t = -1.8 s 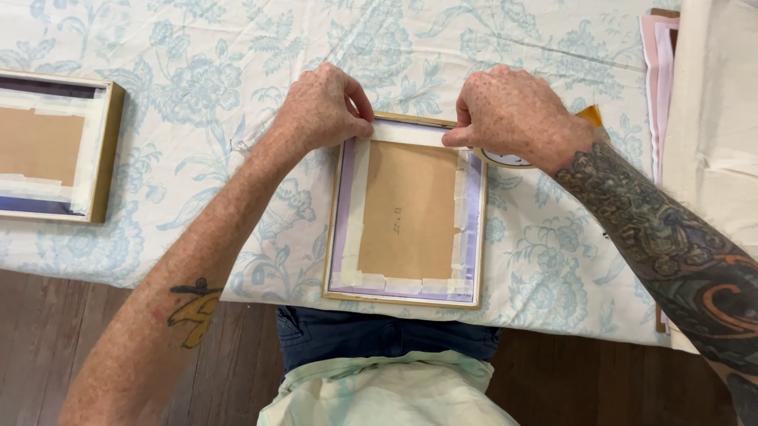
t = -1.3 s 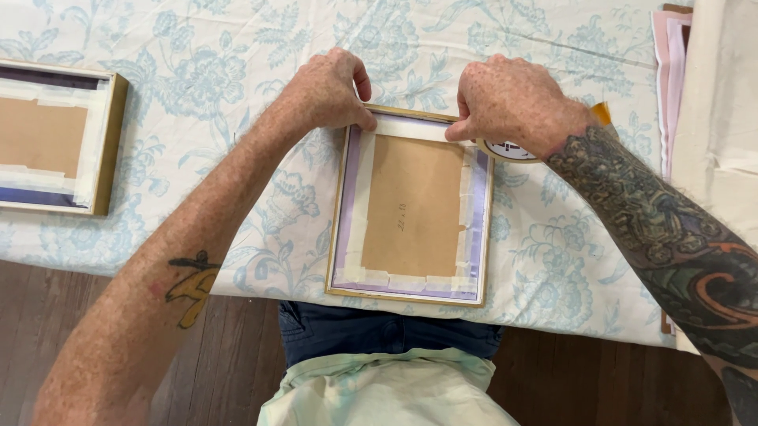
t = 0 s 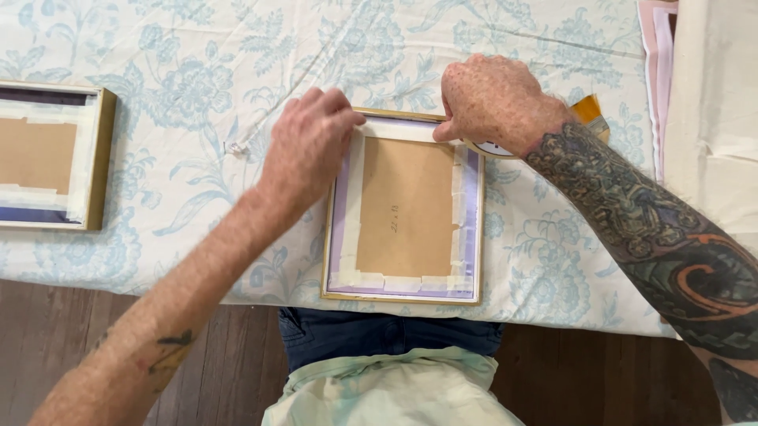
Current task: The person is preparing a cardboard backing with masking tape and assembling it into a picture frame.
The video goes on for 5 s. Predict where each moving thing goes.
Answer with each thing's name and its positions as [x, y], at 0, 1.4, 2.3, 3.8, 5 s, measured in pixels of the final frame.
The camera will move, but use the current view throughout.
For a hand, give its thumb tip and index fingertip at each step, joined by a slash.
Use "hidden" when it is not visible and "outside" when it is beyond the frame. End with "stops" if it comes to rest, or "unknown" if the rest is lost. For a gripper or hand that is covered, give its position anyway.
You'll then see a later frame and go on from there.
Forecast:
roll of cream masking tape: [500, 136] [545, 134] hidden hidden hidden
left hand: [355, 131]/[361, 118] [378, 175]/[368, 128] [380, 176]/[367, 128] [483, 193]/[466, 137] [463, 170]/[466, 130]
right hand: [435, 136]/[462, 123] [472, 133]/[500, 150] [468, 143]/[498, 152] [463, 139]/[490, 150] [470, 133]/[481, 130]

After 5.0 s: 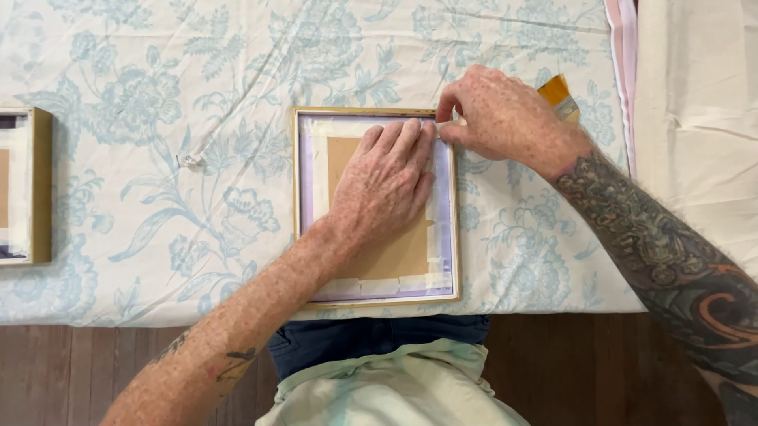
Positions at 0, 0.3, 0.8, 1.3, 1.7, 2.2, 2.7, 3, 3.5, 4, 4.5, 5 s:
roll of cream masking tape: hidden hidden [515, 146] [560, 172] [551, 178] [542, 176] [540, 179] [534, 189] [533, 199] [485, 215] [467, 225] [479, 212]
left hand: [429, 167]/[428, 125] [429, 168]/[428, 123] [428, 173]/[427, 130] [442, 189]/[436, 130] [448, 185]/[432, 136] [437, 177]/[418, 149] [394, 157]/[405, 138] [354, 114]/[357, 111] [289, 205]/[275, 159] [468, 211]/[461, 179] [470, 172]/[485, 167] [446, 162]/[442, 165]
right hand: [435, 127]/[446, 123] [430, 130]/[446, 127] [440, 133]/[445, 132] [514, 147]/[519, 146] [492, 158]/[495, 163] [486, 173]/[490, 173] [486, 173]/[488, 174] [495, 173]/[498, 171] [499, 206]/[490, 196] [443, 230]/[442, 194] [477, 218]/[449, 159] [476, 188]/[435, 107]

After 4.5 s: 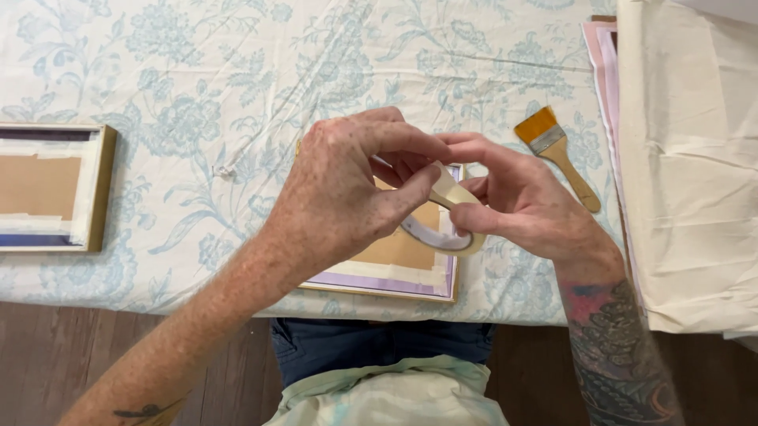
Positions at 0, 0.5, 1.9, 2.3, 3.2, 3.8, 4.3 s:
roll of cream masking tape: [442, 217] [451, 205] [482, 188] hidden hidden hidden hidden
left hand: [437, 167]/[449, 164] [416, 158]/[415, 161] [310, 162]/[317, 159] [308, 164]/[319, 162] [310, 164]/[319, 163] stops
right hand: [450, 211]/[427, 162] [447, 184]/[416, 122] [429, 181]/[470, 196] [429, 182]/[462, 195] [427, 183]/[456, 189] stops

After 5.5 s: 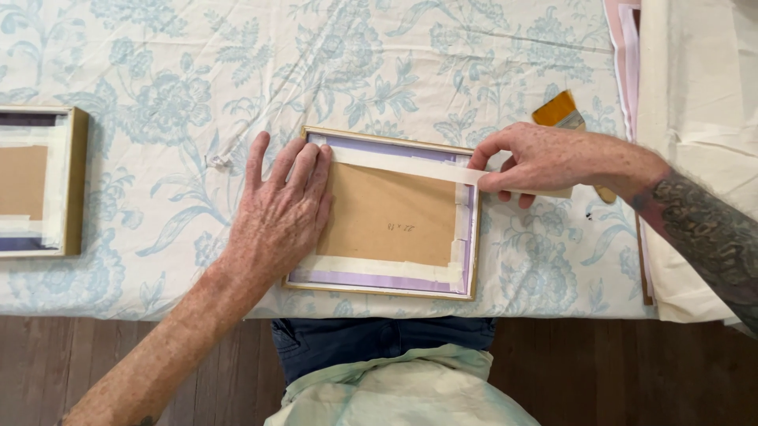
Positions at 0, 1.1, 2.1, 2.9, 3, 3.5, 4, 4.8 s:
roll of cream masking tape: [535, 183] [527, 175] [521, 170] [523, 173] [522, 175] [522, 175] [522, 176] hidden
left hand: [324, 191]/[325, 146] [321, 190]/[320, 149] [320, 190]/[316, 146] [385, 204]/[322, 163] [402, 207]/[338, 158] [466, 216]/[447, 175] [394, 213]/[361, 160] [375, 230]/[337, 147]
right hand: [473, 186]/[476, 191] [456, 173]/[487, 185] [456, 173]/[483, 180] [458, 171]/[486, 186] [463, 171]/[482, 183] [461, 168]/[487, 184] [472, 170]/[488, 187] [457, 172]/[472, 179]

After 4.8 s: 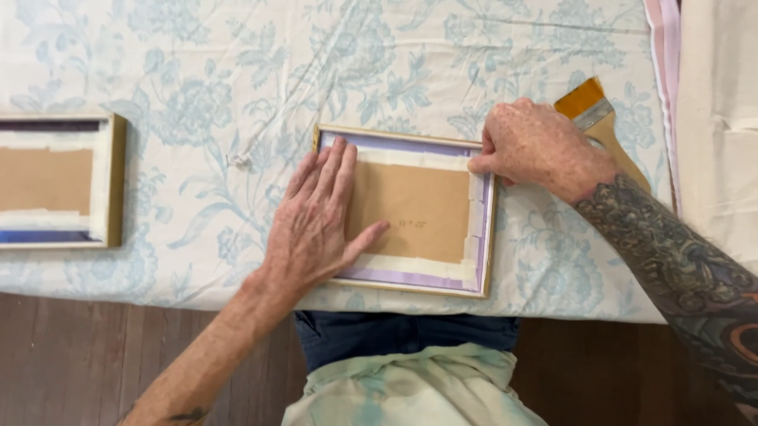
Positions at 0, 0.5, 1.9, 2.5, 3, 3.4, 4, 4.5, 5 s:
roll of cream masking tape: hidden hidden [546, 192] [590, 224] [540, 180] [489, 187] [526, 180] [554, 188] [574, 190]
left hand: [391, 225]/[353, 144] [401, 204]/[380, 151] [458, 203]/[474, 157] [435, 140]/[431, 135] [356, 176]/[336, 133] [449, 172]/[444, 146] [487, 160]/[499, 146] [485, 132]/[493, 100] [383, 144]/[384, 138]
right hand: [476, 167]/[493, 173] [482, 167]/[504, 185] [510, 164]/[514, 165] [582, 184]/[577, 185] [504, 176]/[495, 169] [447, 191]/[443, 156] [481, 182]/[499, 151] [625, 165]/[524, 120] [526, 187]/[532, 185]

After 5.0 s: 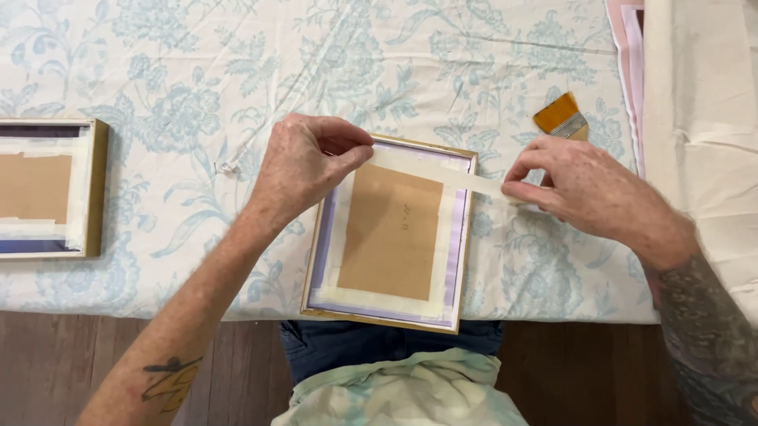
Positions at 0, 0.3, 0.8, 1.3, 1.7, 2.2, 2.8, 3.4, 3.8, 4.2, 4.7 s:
roll of cream masking tape: [551, 196] [535, 190] [527, 186] [523, 186] [522, 185] [523, 185] [522, 185] [521, 186] [521, 185] [522, 187] [531, 187]
left hand: [371, 152]/[372, 146] [354, 141]/[359, 143] [349, 143]/[355, 144] [349, 146]/[354, 144] [346, 145]/[354, 146] [346, 149]/[345, 140] [346, 148]/[341, 133] [346, 148]/[340, 134] [344, 144]/[347, 136] [356, 156]/[355, 147] [349, 182]/[360, 162]
right hand: [507, 194]/[512, 192] [469, 173]/[502, 178] [460, 167]/[495, 181] [456, 171]/[492, 183] [456, 172]/[491, 184] [456, 173]/[491, 183] [459, 171]/[493, 181] [457, 173]/[491, 182] [456, 171]/[490, 181] [456, 170]/[489, 174] [466, 171]/[480, 177]

